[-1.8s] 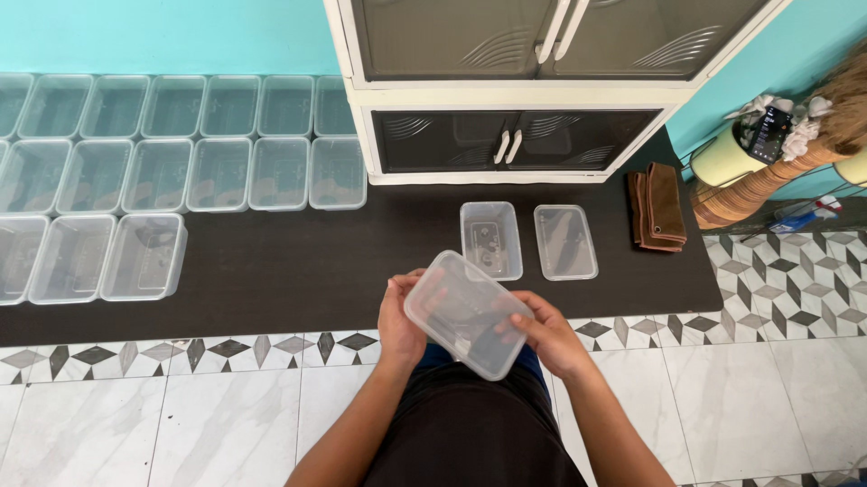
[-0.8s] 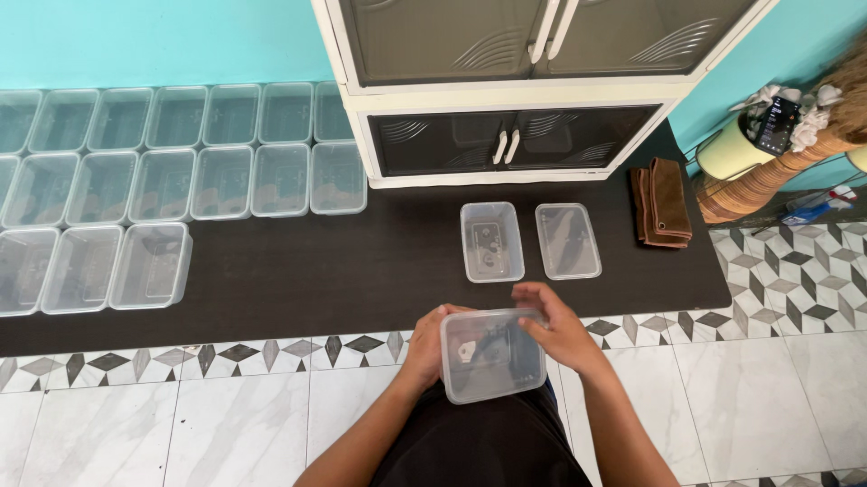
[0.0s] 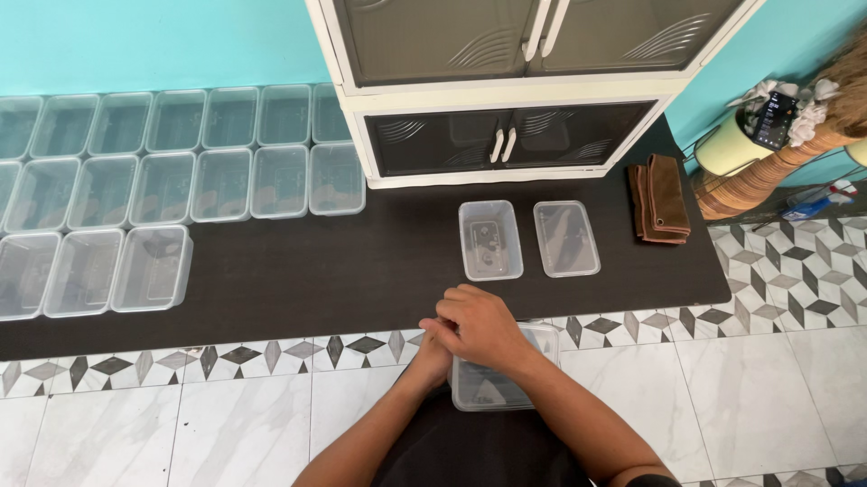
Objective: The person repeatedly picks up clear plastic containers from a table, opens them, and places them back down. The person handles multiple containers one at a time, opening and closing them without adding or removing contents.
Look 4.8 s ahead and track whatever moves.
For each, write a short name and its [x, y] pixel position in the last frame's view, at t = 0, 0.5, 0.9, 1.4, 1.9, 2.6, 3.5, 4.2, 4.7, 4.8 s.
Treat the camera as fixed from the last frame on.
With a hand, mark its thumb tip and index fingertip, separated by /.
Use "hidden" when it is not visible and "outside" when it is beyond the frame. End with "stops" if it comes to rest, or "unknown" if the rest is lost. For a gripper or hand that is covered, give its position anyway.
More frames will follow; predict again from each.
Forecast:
clear plastic container: [496, 376] [497, 378] [497, 380] [497, 381] [497, 381] [495, 371] [461, 318] [437, 285] [400, 274] [399, 276]
clear plastic lid: [501, 372] [503, 374] [503, 376] [505, 377] [507, 377] [503, 365] [465, 314] [438, 282] [401, 272] [401, 274]
left hand: [461, 317]/[472, 318] [467, 318]/[475, 322] [468, 319]/[477, 325] [470, 319]/[477, 326] [467, 316]/[477, 322] [460, 307]/[476, 308] [407, 279]/[428, 286] [381, 289]/[383, 275] [361, 296]/[352, 276] [360, 297]/[352, 277]
right hand: [426, 325]/[452, 327] [431, 323]/[455, 331] [434, 326]/[456, 333] [435, 329]/[459, 335] [432, 331]/[462, 333] [424, 317]/[450, 318] [528, 295]/[519, 270] [478, 290]/[481, 276] [434, 283]/[438, 259] [431, 284]/[436, 258]

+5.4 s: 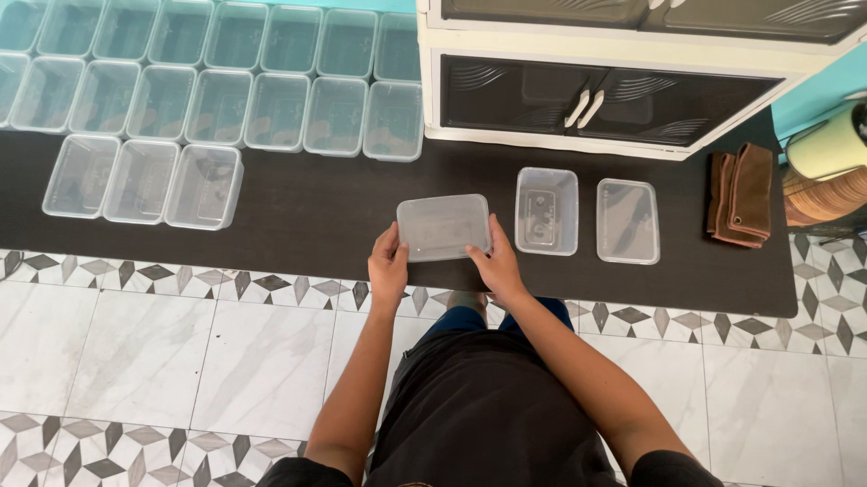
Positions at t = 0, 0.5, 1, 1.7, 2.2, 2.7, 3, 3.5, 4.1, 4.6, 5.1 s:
clear plastic lid: [443, 226] [450, 223] [495, 231] [533, 256] [525, 261] [495, 260] [509, 251] [524, 249] [539, 251] [620, 229] [629, 224]
left hand: [403, 243]/[396, 223] [401, 243]/[397, 220] [445, 261]/[449, 248] [517, 322]/[529, 319] [504, 290]/[492, 255] [491, 277]/[469, 240] [475, 263]/[442, 226] [499, 263]/[487, 236] [507, 271]/[503, 244] [502, 311]/[513, 290] [497, 323]/[503, 295]
right hand: [469, 248]/[492, 216] [488, 243]/[503, 210] [555, 222]/[539, 205] [574, 209]/[523, 195] [561, 219]/[522, 206] [551, 231]/[507, 226] [589, 242]/[558, 223] [501, 312]/[559, 238] [518, 304]/[571, 243] [580, 264]/[646, 230] [593, 251]/[657, 224]

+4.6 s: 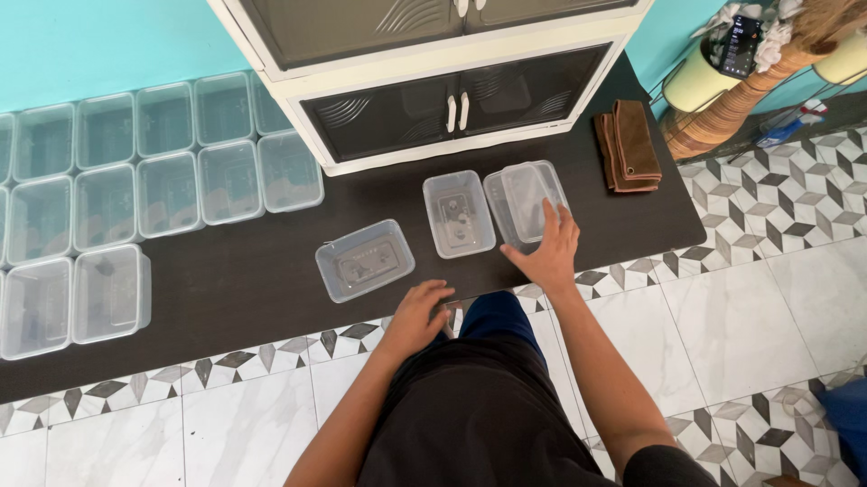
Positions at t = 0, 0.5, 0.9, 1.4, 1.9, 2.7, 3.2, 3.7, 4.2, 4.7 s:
clear plastic container: [364, 260] [364, 260] [364, 260] [364, 260] [364, 260] [358, 256] [369, 257] [381, 288] [402, 301] [427, 321]
left hand: [446, 313]/[450, 290] [449, 326]/[447, 298] [450, 325]/[448, 300] [450, 322]/[448, 299] [453, 320]/[451, 295] [327, 259]/[305, 243] [333, 251]/[325, 242] [357, 267]/[353, 260] [400, 288]/[396, 284] [413, 291]/[411, 282]
right hand: [504, 249]/[548, 201] [517, 233]/[562, 191] [514, 231]/[559, 189] [515, 231]/[561, 190] [516, 225]/[562, 181] [409, 299]/[403, 269] [410, 312]/[403, 278] [409, 297]/[404, 259] [413, 293]/[409, 279] [428, 283]/[427, 283]

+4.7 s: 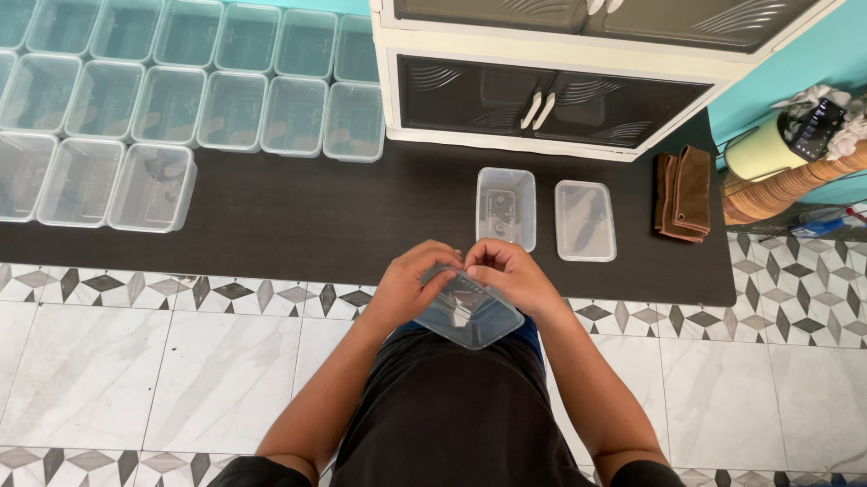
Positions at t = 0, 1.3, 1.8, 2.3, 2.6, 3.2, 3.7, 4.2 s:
clear plastic container: [466, 307] [466, 319] [473, 321] [465, 312] [433, 271] [434, 256] [443, 259] [460, 291]
left hand: [456, 275]/[457, 265] [456, 280]/[457, 274] [469, 291]/[468, 285] [454, 276]/[455, 270] [400, 238]/[401, 232] [387, 230]/[396, 223] [398, 233]/[405, 227] [430, 248]/[439, 244]
right hand: [469, 271]/[468, 271] [465, 276]/[468, 279] [475, 265]/[475, 269] [491, 267]/[487, 272] [465, 287]/[463, 285] [477, 284]/[476, 277] [499, 291]/[502, 281] [508, 285]/[508, 259]

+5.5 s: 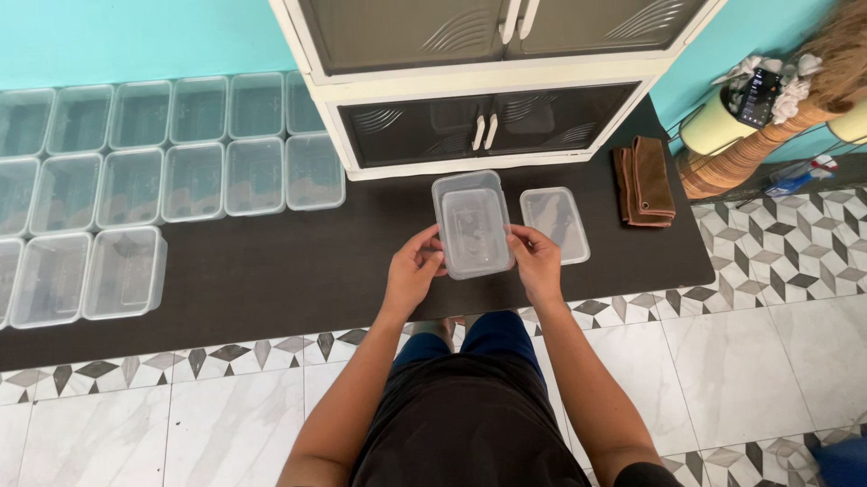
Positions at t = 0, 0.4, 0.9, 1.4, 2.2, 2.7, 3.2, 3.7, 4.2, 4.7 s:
clear plastic container with lid: [125, 272] [125, 272] [125, 272] [125, 272] [125, 272] [125, 272] [125, 272] [125, 272] [139, 276] [160, 277]
left hand: [440, 255]/[440, 226] [451, 248]/[447, 223] [456, 254]/[452, 228] [457, 254]/[450, 228] [442, 250]/[426, 225] [377, 284]/[360, 259] [381, 296]/[365, 271] [299, 282]/[264, 264] [188, 301]/[157, 279] [200, 303]/[181, 281]
right hand: [508, 236]/[504, 228] [513, 237]/[510, 226] [512, 244]/[513, 227] [510, 244]/[511, 229] [506, 237]/[517, 211] [395, 281]/[390, 248] [396, 290]/[394, 260] [396, 294]/[396, 265] stops

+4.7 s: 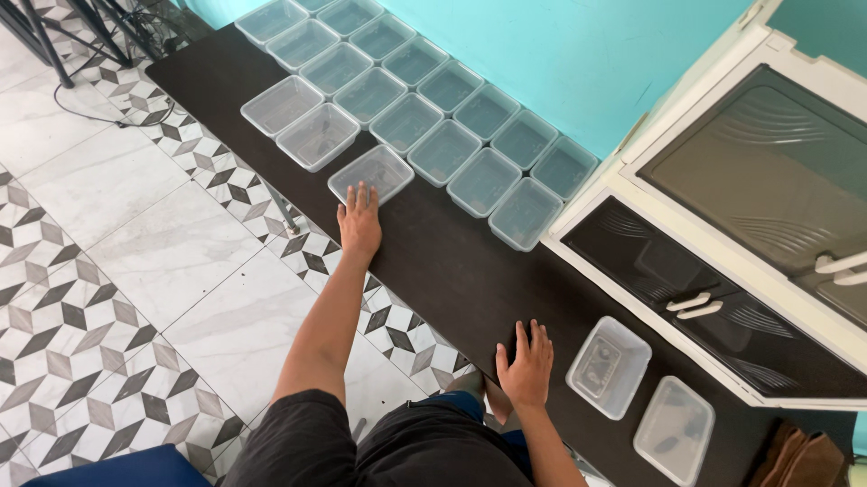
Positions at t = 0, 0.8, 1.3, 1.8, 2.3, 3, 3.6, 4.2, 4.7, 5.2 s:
clear plastic container with lid: [371, 177] [466, 265] [555, 329] [572, 342] [584, 357] [606, 441] outside [598, 486] [618, 478] [660, 476]
left hand: [368, 213]/[371, 188] [452, 309]/[465, 276] [520, 377]/[544, 345] [535, 367]/[551, 338] [524, 288]/[537, 282] [590, 375]/[585, 377] [584, 368]/[597, 387] [588, 389]/[583, 400] [589, 379]/[594, 391] [617, 371]/[627, 378]
right hand: [500, 345]/[521, 323] [511, 340]/[530, 316] [539, 370]/[558, 348] [550, 388]/[561, 365] [572, 417]/[579, 386] [626, 427]/[631, 435] [566, 370]/[596, 392] [555, 370]/[583, 397] [576, 371]/[601, 400] [610, 372]/[640, 391]

